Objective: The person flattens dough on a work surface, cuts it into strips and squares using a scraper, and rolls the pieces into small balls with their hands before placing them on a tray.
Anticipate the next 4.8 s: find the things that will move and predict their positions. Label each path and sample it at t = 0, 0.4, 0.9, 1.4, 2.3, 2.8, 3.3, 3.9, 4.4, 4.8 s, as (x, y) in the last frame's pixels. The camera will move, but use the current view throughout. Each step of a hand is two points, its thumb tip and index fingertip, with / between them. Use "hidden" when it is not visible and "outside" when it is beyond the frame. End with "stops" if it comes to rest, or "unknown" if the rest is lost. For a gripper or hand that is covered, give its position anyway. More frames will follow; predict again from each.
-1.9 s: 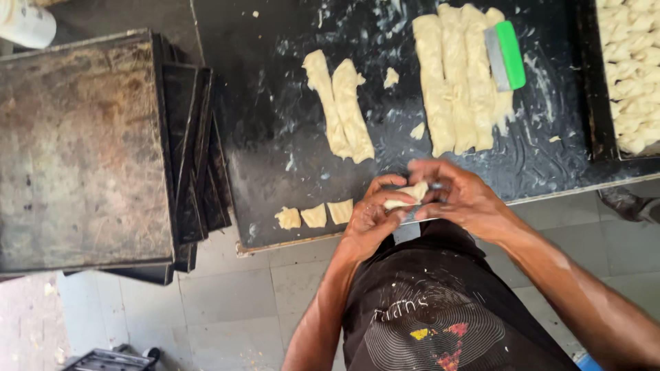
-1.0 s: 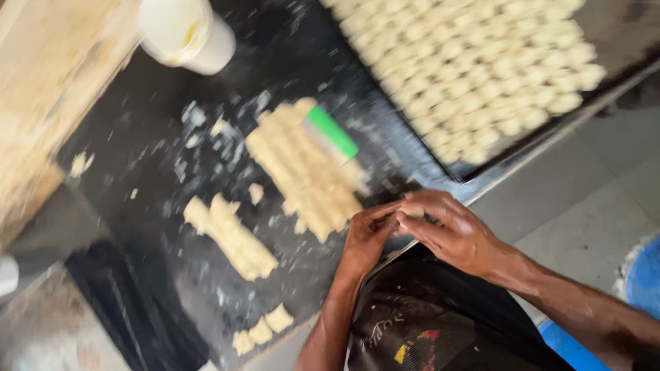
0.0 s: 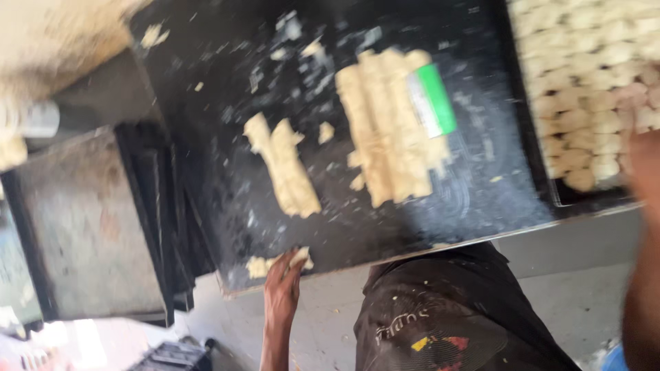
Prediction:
small cut dough piece: (301, 258) (279, 254) (308, 252) (309, 256) (460, 236) outside hidden hidden hidden hidden
small cut dough piece: (261, 272) (261, 272) (261, 272) (261, 272) (261, 272) (264, 267) (267, 262) (267, 261) (285, 247) (297, 267)
tiny dough scrap: (358, 182) (341, 181) hidden hidden hidden hidden hidden hidden hidden hidden
left hand: (298, 269)/(302, 257) (279, 255)/(282, 241) (316, 263)/(308, 229) (315, 266)/(317, 253) (440, 231)/(454, 221) (416, 196)/(424, 189) (276, 275)/(275, 261) (264, 262)/(258, 238) (287, 250)/(287, 233) (308, 258)/(312, 241)

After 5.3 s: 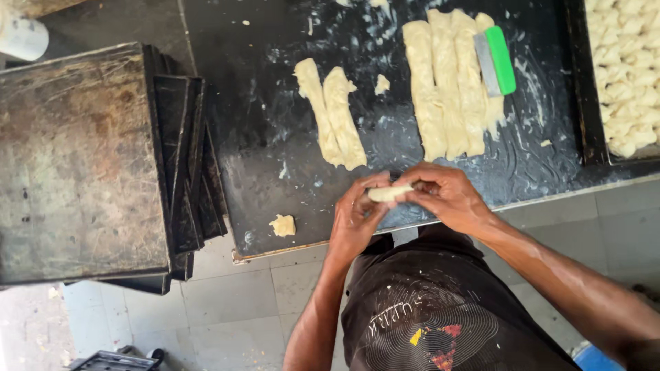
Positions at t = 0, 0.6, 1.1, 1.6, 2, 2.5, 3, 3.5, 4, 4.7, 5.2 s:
small cut dough piece: (389, 193) (494, 178) outside hidden hidden hidden hidden hidden hidden hidden hidden
small ragged dough piece: (283, 225) (283, 225) (281, 228) (279, 232) (275, 219) (370, 201) (382, 210) (390, 186) (473, 202) outside hidden
ragged dough scrap: (383, 85) (383, 85) (383, 85) (383, 85) (369, 100) (382, 214) (370, 171) (360, 131) (350, 94) stops
left hand: (391, 205)/(389, 184) (474, 185)/(483, 175) (428, 145)/(440, 135) (289, 242)/(287, 226) (283, 229)/(274, 211) (365, 203)/(369, 186) (379, 207)/(391, 190) (390, 189)/(386, 175) (465, 205)/(474, 194) (511, 139)/(513, 128) (388, 182)/(388, 171)
right hand: (403, 198)/(396, 187) (502, 200)/(504, 176) outside (651, 113)/(641, 111) (377, 107)/(372, 99) (389, 206)/(383, 193) (395, 214)/(389, 201) (429, 220)/(414, 216) (493, 217)/(490, 202) outside (534, 103)/(537, 82)

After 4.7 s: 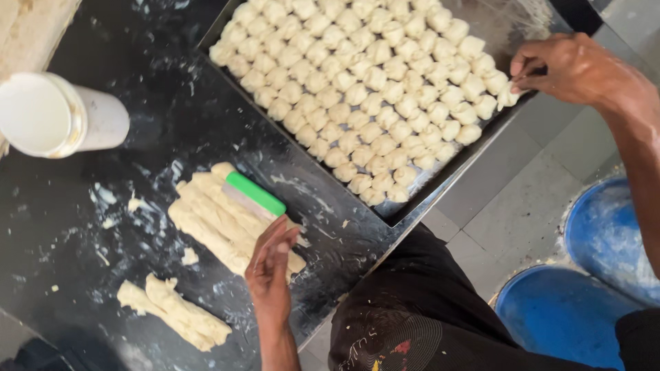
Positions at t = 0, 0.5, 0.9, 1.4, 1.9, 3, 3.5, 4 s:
long dough strip: (213, 240) (213, 240) (233, 235) (292, 281) (276, 297) (282, 314) (245, 362) (232, 365)
left hand: (283, 245)/(283, 226) (235, 333)/(235, 316) outside (265, 300)/(243, 276) (282, 331)/(236, 314) (273, 355)/(243, 343) outside outside
right hand: (517, 88)/(520, 71) (293, 179)/(282, 161) (185, 244)/(168, 215) (278, 335)/(240, 298) (320, 275)/(292, 258) (314, 339)/(292, 279) outside outside

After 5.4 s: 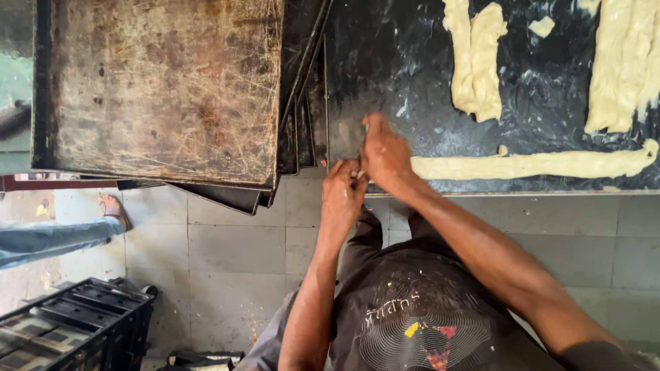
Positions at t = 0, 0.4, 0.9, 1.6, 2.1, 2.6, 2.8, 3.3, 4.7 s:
green-handled dough scraper: (367, 139) (432, 148) (521, 147) outside outside outside stops
small cut dough piece: hidden (352, 183) (377, 188) (440, 179) (471, 168) (538, 154) (533, 157) (507, 156) (578, 148)
ragged dough scrap: (541, 27) (541, 27) (541, 27) (541, 27) (541, 27) (541, 27) (541, 27) (561, 31) hidden
left hand: (365, 177)/(362, 169) (354, 186)/(347, 175) (379, 193)/(380, 179) (450, 187)/(444, 171) (471, 171)/(466, 155) (543, 158)/(535, 143) (538, 158)/(529, 143) (512, 155)/(499, 143) (567, 156)/(578, 143)
right hand: (367, 146)/(372, 120) (419, 152)/(430, 127) (509, 151)/(532, 128) (614, 152)/(647, 130) outside outside outside (571, 41)/(580, 20) (583, 166)/(589, 148)

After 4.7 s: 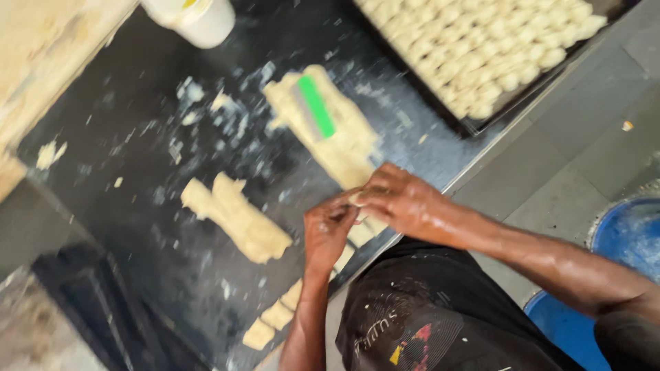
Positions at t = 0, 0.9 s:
left hand: (359, 207)/(360, 188) (366, 128)/(361, 119)

